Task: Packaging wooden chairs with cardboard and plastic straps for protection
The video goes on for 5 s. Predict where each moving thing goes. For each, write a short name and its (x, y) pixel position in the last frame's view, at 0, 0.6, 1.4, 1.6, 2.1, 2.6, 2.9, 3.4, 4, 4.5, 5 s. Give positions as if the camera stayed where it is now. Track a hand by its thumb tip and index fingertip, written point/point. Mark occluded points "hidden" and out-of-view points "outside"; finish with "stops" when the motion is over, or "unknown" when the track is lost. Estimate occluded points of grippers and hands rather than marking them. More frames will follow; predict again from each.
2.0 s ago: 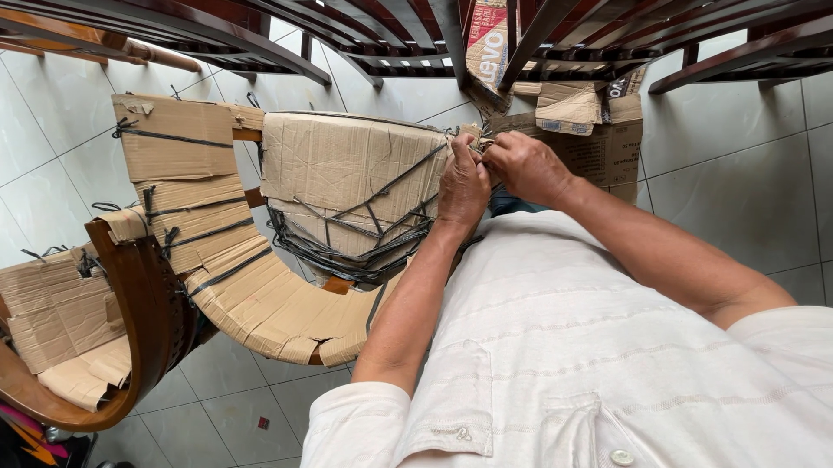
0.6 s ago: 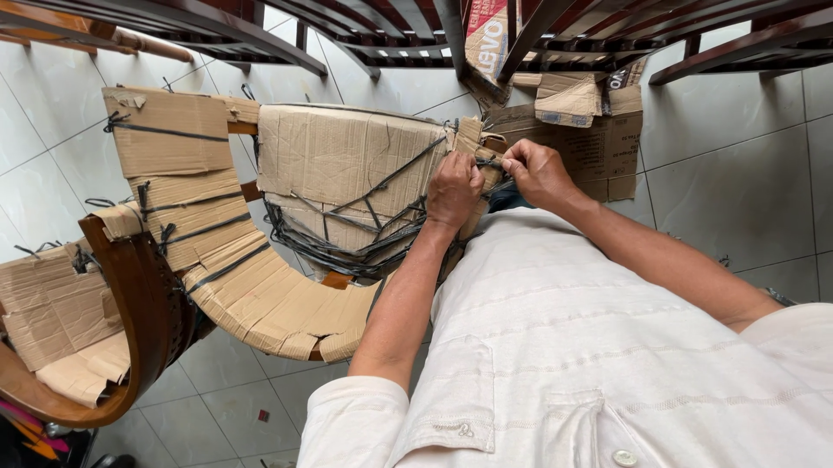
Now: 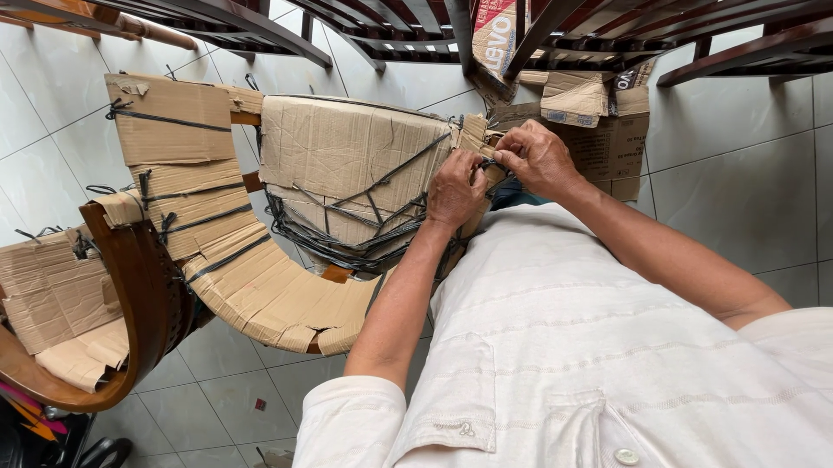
black plastic strap (short tie): (487, 161) (496, 157) (498, 158) (498, 158) (495, 165) (491, 163) (496, 165) (488, 180) stops
left hand: (479, 171)/(480, 164) (484, 168)/(485, 163) (486, 164)/(487, 164) (485, 168)/(485, 168) (476, 171)/(477, 172) (477, 171)/(478, 172) (481, 168)/(479, 168) (440, 239)/(427, 225) (443, 290)/(417, 265) (371, 314)/(364, 312) (367, 310)/(363, 316)
right hand: (497, 153)/(499, 148) (506, 143)/(510, 144) (509, 152)/(511, 155) (509, 155)/(514, 157) (509, 163)/(516, 166) (502, 165)/(507, 168) (514, 165)/(512, 172) (596, 215)/(596, 218) (556, 242)/(558, 240) (546, 236)/(549, 231) (513, 245)/(515, 241)

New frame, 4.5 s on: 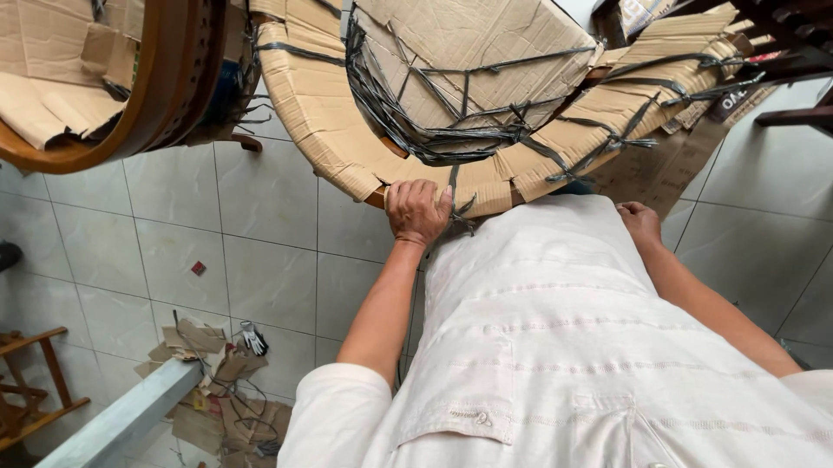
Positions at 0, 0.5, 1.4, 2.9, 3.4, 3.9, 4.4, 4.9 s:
black plastic strap (long strand): hidden hidden hidden (418, 149) (409, 149) (420, 98) (435, 113) (401, 83)
left hand: (451, 191)/(436, 189) (444, 186)/(434, 191) (380, 181)/(373, 160) (306, 93)/(270, 85) (307, 106)/(269, 90) (313, 104)/(279, 91) (320, 103)/(288, 86) (378, 176)/(382, 166)
right hand: (616, 206)/(617, 204) (592, 198)/(590, 196) (534, 224)/(534, 223) (415, 152)/(407, 154) (405, 156)/(400, 154) (426, 93)/(420, 88) (449, 127)/(450, 101) (425, 107)/(424, 78)

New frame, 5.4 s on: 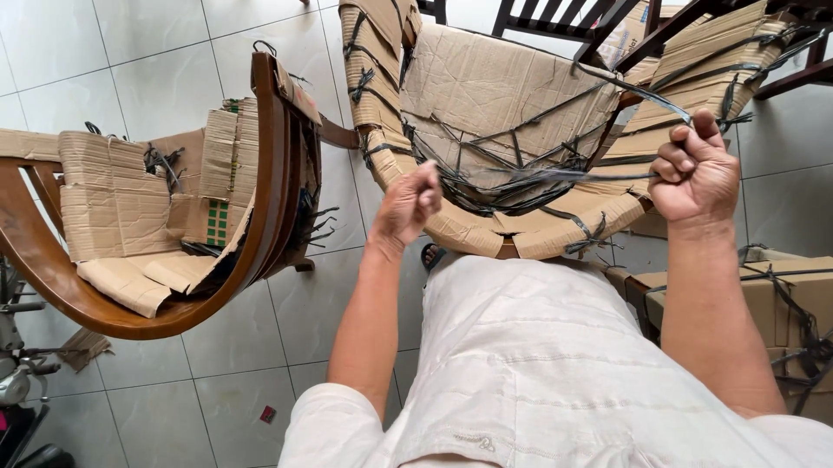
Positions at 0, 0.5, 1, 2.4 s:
black plastic strap (long strand): (644, 130) (529, 184) (526, 172) (469, 234)
left hand: (429, 166)/(431, 182) (484, 167)/(505, 170) (369, 149)/(395, 157) (452, 213)/(451, 227)
right hand: (686, 131)/(705, 114) (550, 192)/(542, 179) (618, 164)/(611, 151) (475, 243)/(478, 242)

